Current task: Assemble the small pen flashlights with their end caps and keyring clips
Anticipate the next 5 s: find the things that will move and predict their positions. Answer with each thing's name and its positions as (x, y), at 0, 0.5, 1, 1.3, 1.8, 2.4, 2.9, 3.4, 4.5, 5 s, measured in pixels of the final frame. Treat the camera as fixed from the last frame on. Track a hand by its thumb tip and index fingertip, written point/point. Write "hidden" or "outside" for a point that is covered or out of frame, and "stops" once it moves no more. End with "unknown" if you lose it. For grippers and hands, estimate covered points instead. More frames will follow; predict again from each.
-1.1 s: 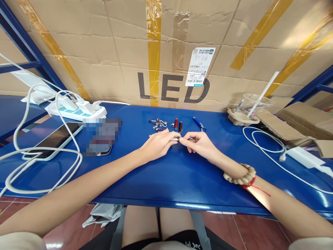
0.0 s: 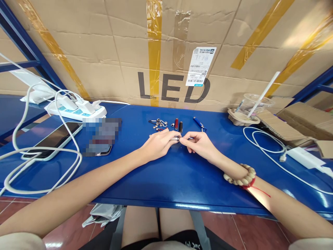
left hand: (176, 140)/(180, 138) (175, 138)/(179, 136) (176, 141)/(178, 141) (176, 142)/(175, 143) (175, 141)/(177, 140) (176, 143)/(175, 145) (176, 143)/(179, 141) (176, 140)/(180, 139) stops
right hand: (178, 140)/(181, 145) (179, 140)/(181, 137) (180, 142)/(180, 143) (179, 144)/(181, 144) (180, 141)/(180, 142) (178, 144)/(181, 146) (178, 142)/(183, 149) (178, 141)/(182, 140) stops

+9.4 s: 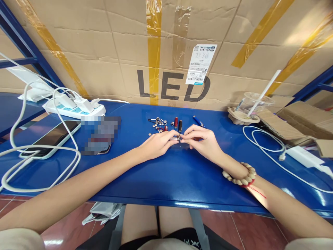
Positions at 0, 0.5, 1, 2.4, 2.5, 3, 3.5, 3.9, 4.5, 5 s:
left hand: (178, 141)/(180, 138) (175, 142)/(179, 141) (176, 144)/(175, 145) (177, 142)/(181, 139) (177, 143)/(182, 138) (177, 139)/(180, 138) (175, 138)/(180, 134) stops
right hand: (182, 140)/(181, 141) (181, 144)/(182, 144) (177, 148)/(185, 147) (177, 144)/(185, 145) (178, 144)/(184, 145) (177, 139)/(183, 141) (181, 138)/(180, 133) (182, 138)/(179, 135) (181, 138)/(180, 137) (182, 138)/(180, 138)

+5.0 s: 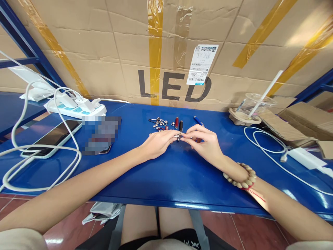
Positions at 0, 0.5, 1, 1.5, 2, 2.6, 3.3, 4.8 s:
small silver pen flashlight with end cap: (178, 136) (178, 137) (178, 142) (176, 143) (177, 143) (177, 142) stops
left hand: (175, 138)/(180, 135) (175, 138)/(180, 137) (176, 143)/(178, 143) (176, 144)/(175, 145) (177, 144)/(174, 146) (177, 143)/(177, 143) (177, 141)/(181, 139) (177, 141)/(177, 141)
right hand: (182, 138)/(181, 138) (182, 140)/(182, 141) (179, 143)/(183, 145) (176, 145)/(185, 149) (177, 146)/(185, 148) (177, 145)/(185, 147) (178, 141)/(184, 144) (180, 142)/(182, 143)

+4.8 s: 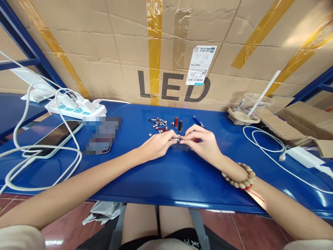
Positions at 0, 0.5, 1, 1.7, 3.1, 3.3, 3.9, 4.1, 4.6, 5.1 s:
right hand: (179, 142)/(182, 143) (177, 144)/(182, 144) (179, 143)/(182, 144) (179, 143)/(183, 143) (182, 140)/(181, 136) (183, 140)/(182, 140) stops

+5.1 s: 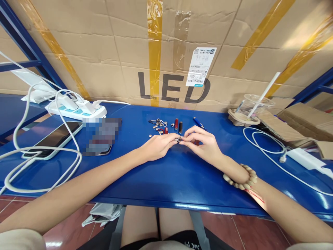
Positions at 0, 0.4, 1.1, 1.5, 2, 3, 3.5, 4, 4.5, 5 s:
left hand: (176, 141)/(181, 140) (176, 141)/(181, 140) (176, 142)/(181, 140) (176, 142)/(178, 143) (176, 145)/(174, 147) (177, 144)/(180, 140) (175, 138)/(177, 137) stops
right hand: (182, 142)/(183, 144) (182, 142)/(183, 144) (182, 143)/(184, 144) (181, 143)/(183, 145) (176, 146)/(184, 148) (177, 144)/(185, 147) (179, 139)/(180, 138) (181, 139)/(178, 134) (180, 140)/(178, 137) (180, 141)/(178, 140)

